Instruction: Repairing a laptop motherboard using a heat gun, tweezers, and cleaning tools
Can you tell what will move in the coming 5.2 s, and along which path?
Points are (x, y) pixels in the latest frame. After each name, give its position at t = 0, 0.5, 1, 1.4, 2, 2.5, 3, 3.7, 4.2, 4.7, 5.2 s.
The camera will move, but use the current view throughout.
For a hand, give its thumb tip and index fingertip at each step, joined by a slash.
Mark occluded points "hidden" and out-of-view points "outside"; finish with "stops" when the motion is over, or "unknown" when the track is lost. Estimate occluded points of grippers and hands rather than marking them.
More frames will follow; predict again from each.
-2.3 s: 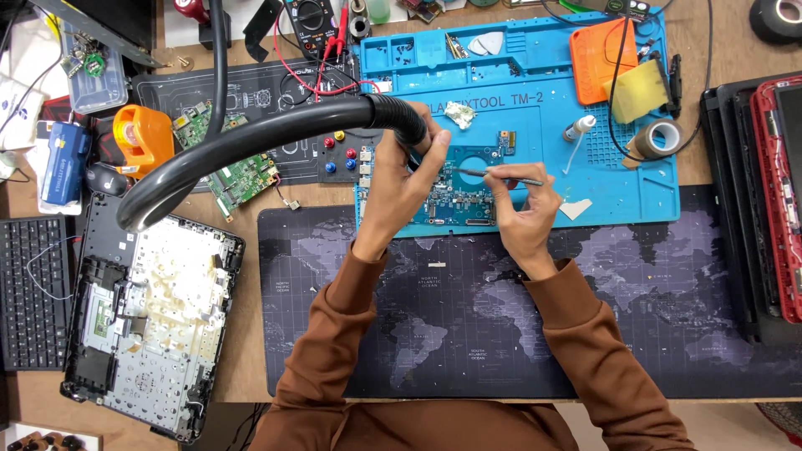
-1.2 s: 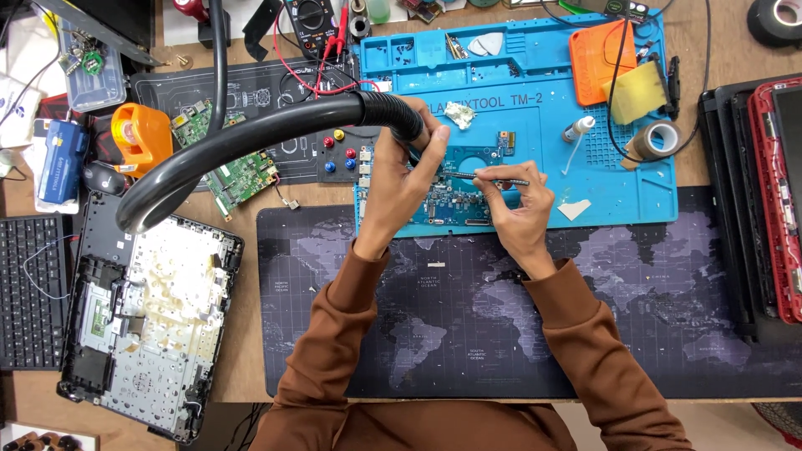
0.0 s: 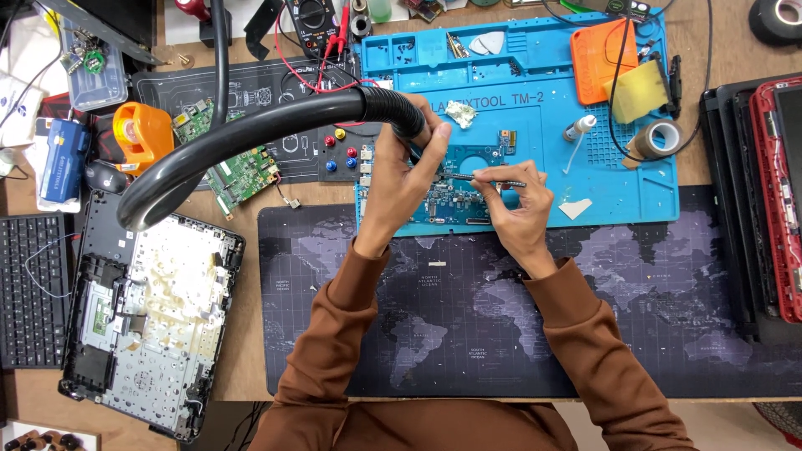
black hot air gun with hose: (401, 115) (398, 115) (399, 115) (398, 116) (349, 148) (299, 141) (439, 197) (586, 131) (468, 156) (52, 129) outside
metal tweezers: (486, 179) (483, 178) (483, 179) (490, 179) (551, 178) (515, 210) stops
left hand: (444, 127)/(440, 118) (442, 126)/(438, 117) (442, 126)/(438, 117) (440, 127)/(437, 116) (365, 117)/(342, 121) (299, 136)/(315, 109) (454, 211)/(430, 156) (481, 305)/(457, 244) (419, 225)/(407, 173) (108, 208)/(108, 206) (24, 144)/(45, 149)
right hand: (474, 176)/(476, 178) (473, 177)/(474, 179) (472, 177)/(473, 179) (476, 175)/(479, 177) (540, 180)/(538, 157) (509, 209)/(529, 175) (458, 216)/(411, 213) (553, 156)/(509, 154) (453, 165)/(370, 171) (227, 303)/(211, 288) (260, 278)/(266, 251)

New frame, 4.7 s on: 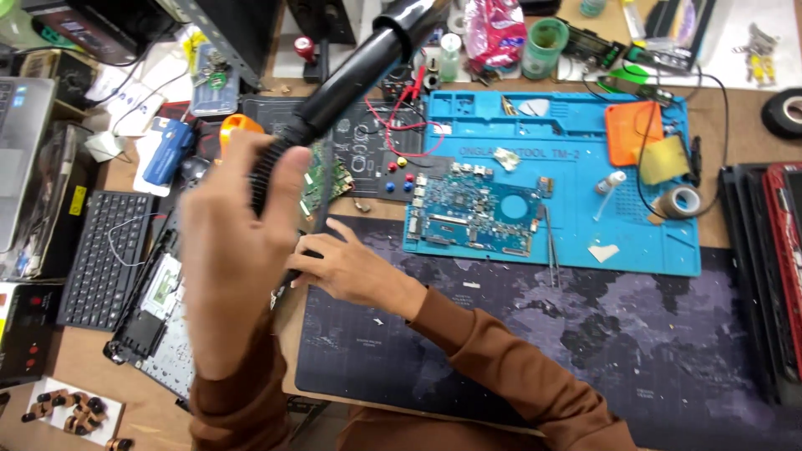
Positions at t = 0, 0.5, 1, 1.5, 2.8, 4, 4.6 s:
black hot air gun with hose: (348, 81) (207, 63) (227, 41) outside (273, 49) stops
crumpled white tissue: (506, 159) (506, 159) (506, 159) (506, 159) (508, 161) (490, 206) (490, 207)
left hand: (299, 155)/(285, 159) (206, 120)/(212, 128) (233, 84)/(248, 102) (257, 12)/(248, 21) (392, 151)/(401, 151) (399, 187)/(415, 190) (402, 190)/(415, 192)
right hand: (295, 281)/(285, 266) (327, 264)/(333, 245) (330, 252)/(339, 236) (331, 221)/(315, 195) (504, 160)/(501, 156) (492, 209)/(491, 208) (494, 209)/(494, 210)

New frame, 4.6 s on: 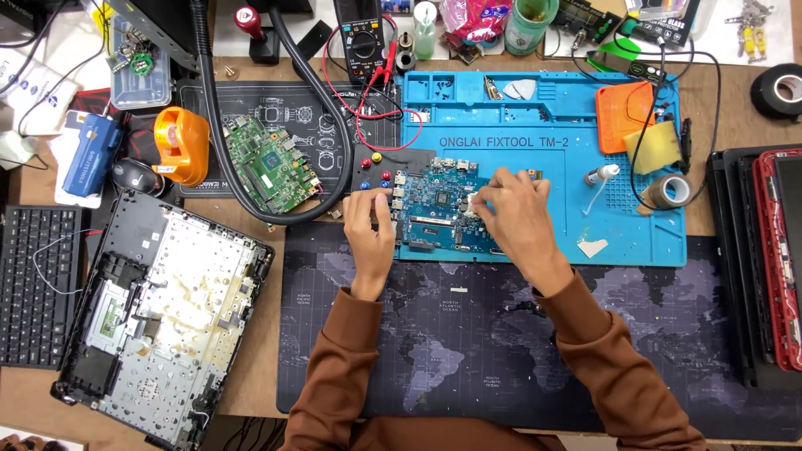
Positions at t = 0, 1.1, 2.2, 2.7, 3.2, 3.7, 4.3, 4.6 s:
crumpled white tissue: (474, 203) (474, 203) (473, 205) (463, 202) (461, 201) (461, 205) stops
right hand: (479, 206)/(479, 208) (477, 207)/(477, 210) (478, 207)/(476, 208) (467, 206)/(467, 205) stops

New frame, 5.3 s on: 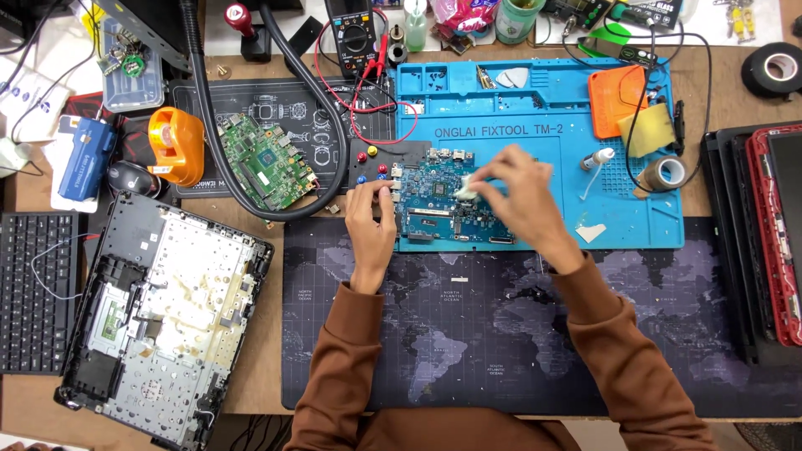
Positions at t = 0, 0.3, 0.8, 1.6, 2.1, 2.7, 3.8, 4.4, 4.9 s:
crumpled white tissue: (467, 188) (476, 194) (468, 197) (475, 190) (470, 193) (460, 193) (457, 194) stops
right hand: (470, 184)/(476, 185) (477, 193)/(483, 190) (468, 191)/(475, 194) (477, 187)/(481, 186) (471, 186)/(475, 189) (462, 188)/(467, 188) (460, 191)/(465, 193) stops

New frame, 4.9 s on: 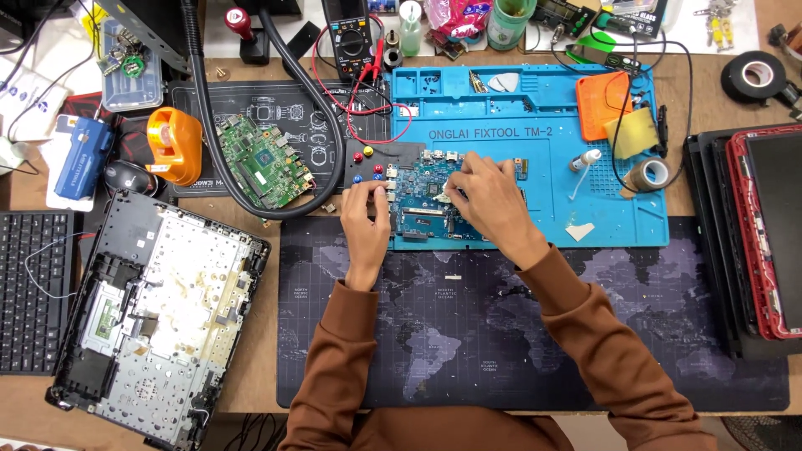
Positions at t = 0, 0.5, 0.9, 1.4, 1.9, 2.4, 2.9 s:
crumpled white tissue: (445, 193) (465, 186) (461, 196) stops
left hand: (377, 188)/(390, 189) (377, 188)/(388, 188) (376, 189)/(389, 189) (375, 189)/(387, 190) (396, 136)/(406, 137) (418, 49)/(407, 41) (412, 7)/(413, 13)
right hand: (453, 189)/(457, 195) (471, 182)/(473, 181) (466, 192)/(466, 193) stops

